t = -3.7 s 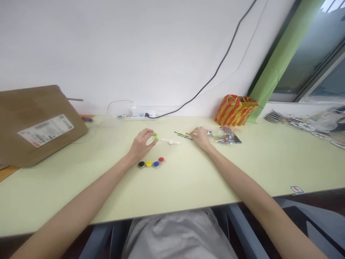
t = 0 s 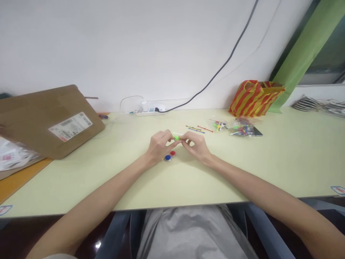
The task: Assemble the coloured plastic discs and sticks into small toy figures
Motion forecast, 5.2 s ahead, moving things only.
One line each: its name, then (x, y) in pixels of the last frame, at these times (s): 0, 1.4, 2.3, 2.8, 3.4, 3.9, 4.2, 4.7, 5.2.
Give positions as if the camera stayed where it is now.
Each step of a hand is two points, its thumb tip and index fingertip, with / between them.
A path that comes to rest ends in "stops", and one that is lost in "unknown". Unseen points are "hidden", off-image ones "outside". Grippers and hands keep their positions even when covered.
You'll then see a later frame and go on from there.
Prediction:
green plastic disc: (176, 137) (178, 137) (176, 137) (186, 131) (178, 140) (180, 141) (180, 140) (179, 139) (182, 137)
green plastic stick: (180, 138) (179, 137) (178, 134) (184, 130) (177, 136) (180, 136) (181, 142) (183, 137) (184, 133)
left hand: (180, 141)/(172, 143) (180, 141)/(174, 142) (178, 141)/(175, 139) (161, 130)/(161, 118) (161, 133)/(166, 121) stops
right hand: (183, 140)/(180, 141) (183, 139)/(180, 140) (180, 139)/(177, 138) (185, 132)/(183, 132) (182, 140)/(178, 140) (180, 137)/(180, 139) (182, 137)/(177, 138) (180, 141)/(181, 139) (180, 140)/(179, 130)

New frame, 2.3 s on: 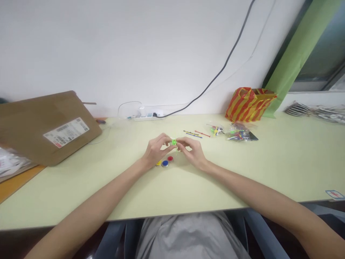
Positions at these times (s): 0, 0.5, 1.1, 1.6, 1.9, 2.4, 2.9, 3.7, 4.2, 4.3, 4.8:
green plastic disc: (174, 142) (183, 136) (176, 145) (178, 146) (178, 146) (177, 144) (180, 142) stops
green plastic stick: (175, 141) (183, 136) (175, 142) (177, 142) (175, 149) (178, 144) (181, 140) stops
red plastic disc: (170, 158) (170, 158) (170, 158) (170, 158) (170, 158) (170, 158) (170, 158) (170, 158) (171, 156) (172, 155) (177, 145)
left hand: (176, 147)/(173, 144) (159, 135)/(159, 124) (159, 139)/(164, 127) (160, 139)/(165, 128) (160, 139)/(165, 128) (160, 139)/(165, 128) (160, 140)/(166, 129) (161, 140)/(166, 131) (160, 138)/(167, 130) (162, 138)/(168, 132) (178, 147)/(177, 147)
right hand: (178, 144)/(175, 143) (183, 138)/(181, 137) (180, 145)/(176, 146) (178, 143)/(178, 144) (180, 143)/(174, 143) (178, 146)/(179, 144) (178, 145)/(177, 135) (180, 144)/(176, 136) (171, 157)/(171, 159) (174, 153)/(175, 156) (175, 141)/(176, 144)

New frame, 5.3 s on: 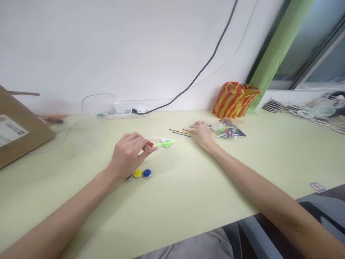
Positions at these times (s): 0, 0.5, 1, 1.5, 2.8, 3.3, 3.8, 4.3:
red plastic disc: (150, 145) (150, 146) (160, 154) (161, 159) (160, 158) (158, 154) (159, 155) (170, 142)
red plastic stick: (188, 130) (188, 127) (162, 149) (162, 154) (161, 158) (162, 154) (160, 162) (168, 141)
left hand: (156, 146)/(148, 151) (156, 148)/(149, 152) (162, 155)/(155, 158) (163, 157)/(155, 162) (161, 159)/(160, 159) (165, 162)/(155, 158) (164, 162)/(155, 159) (154, 148)/(152, 133)
right hand: (192, 130)/(189, 129) (189, 129)/(188, 130) (162, 150)/(162, 152) (163, 153)/(164, 157) (160, 156)/(159, 151) (171, 156)/(163, 146) (165, 155)/(157, 150) (172, 146)/(171, 146)

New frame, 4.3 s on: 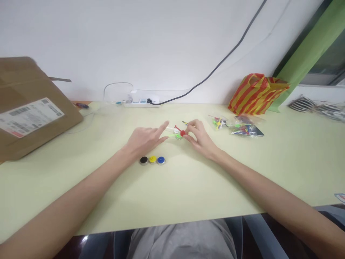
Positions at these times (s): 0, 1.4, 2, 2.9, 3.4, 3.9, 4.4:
blue plastic disc: (161, 160) (161, 160) (161, 160) (169, 148) (173, 147) (169, 145) (171, 141)
blue plastic stick: hidden hidden hidden (191, 127) (190, 121) (178, 137) (171, 146)
left hand: (167, 137)/(166, 123) (152, 130)/(154, 131) (164, 145)/(157, 144) (172, 149)/(171, 148) (171, 149)/(177, 148) (170, 147)/(171, 147) (175, 146)/(174, 143)
right hand: (184, 136)/(183, 137) (182, 141)/(178, 141) (191, 133)/(181, 120) (197, 129)/(193, 129) (194, 126)/(191, 125) (181, 138)/(182, 140) (180, 144)/(176, 147)

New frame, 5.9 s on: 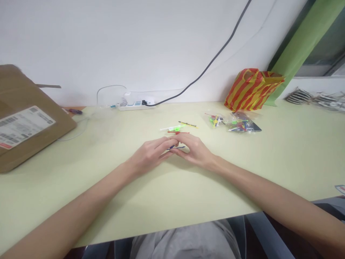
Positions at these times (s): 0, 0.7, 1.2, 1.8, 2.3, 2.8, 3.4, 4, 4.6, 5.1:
blue plastic disc: (171, 147) (170, 143) (177, 139) (179, 138) stops
blue plastic stick: (176, 147) (173, 145) (179, 138) (179, 136) (178, 140) stops
yellow plastic disc: (148, 161) (148, 161) (148, 161) (148, 161) (148, 161) (157, 150) (163, 149) (159, 140) (171, 144) (169, 139)
yellow plastic stick: (188, 124) (188, 124) (188, 124) (188, 124) (188, 124) (191, 124) (194, 119) (171, 136) (179, 144) (165, 138)
left hand: (172, 152)/(179, 145) (169, 147)/(175, 138) (166, 144)/(168, 146) (165, 144)/(167, 145) (155, 153)/(140, 152) (162, 150)/(163, 147) (164, 152)/(164, 153) (165, 142)/(162, 140) (177, 149)/(177, 145) (175, 145)/(175, 141)
right hand: (172, 149)/(169, 144) (173, 145)/(171, 138) (179, 139)/(176, 140) (181, 135)/(180, 136) (199, 126)/(194, 121) (195, 128)/(189, 125) (195, 122)/(195, 123) (178, 137)/(177, 137) (177, 142)/(176, 147) (180, 140)/(171, 140)

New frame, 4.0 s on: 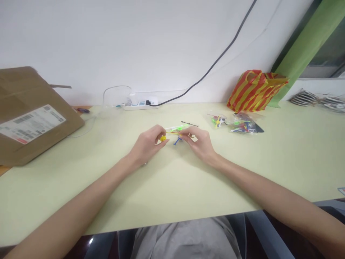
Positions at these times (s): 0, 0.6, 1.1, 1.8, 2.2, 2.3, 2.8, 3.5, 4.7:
yellow plastic disc: (163, 138) (174, 142) (172, 137) (173, 138) (176, 144) (176, 144) (177, 143) (186, 150) (181, 139)
yellow plastic stick: (175, 133) (182, 140) (170, 135) (168, 137) (170, 141) (170, 141) (171, 140) (184, 150) (180, 141)
left hand: (168, 140)/(165, 139) (180, 147)/(180, 144) (178, 143)/(178, 139) (178, 144)/(180, 141) (182, 149)/(182, 145) (182, 149)/(182, 145) (177, 141)/(181, 145) (175, 148)/(175, 153) (174, 148)/(174, 151)
right hand: (181, 136)/(180, 136) (180, 140)/(179, 145) (182, 139)/(174, 138) (178, 149)/(173, 141) (179, 146)/(174, 142) (179, 147)/(175, 143) (180, 144)/(177, 142) (175, 154)/(176, 148) (183, 142)/(185, 143)

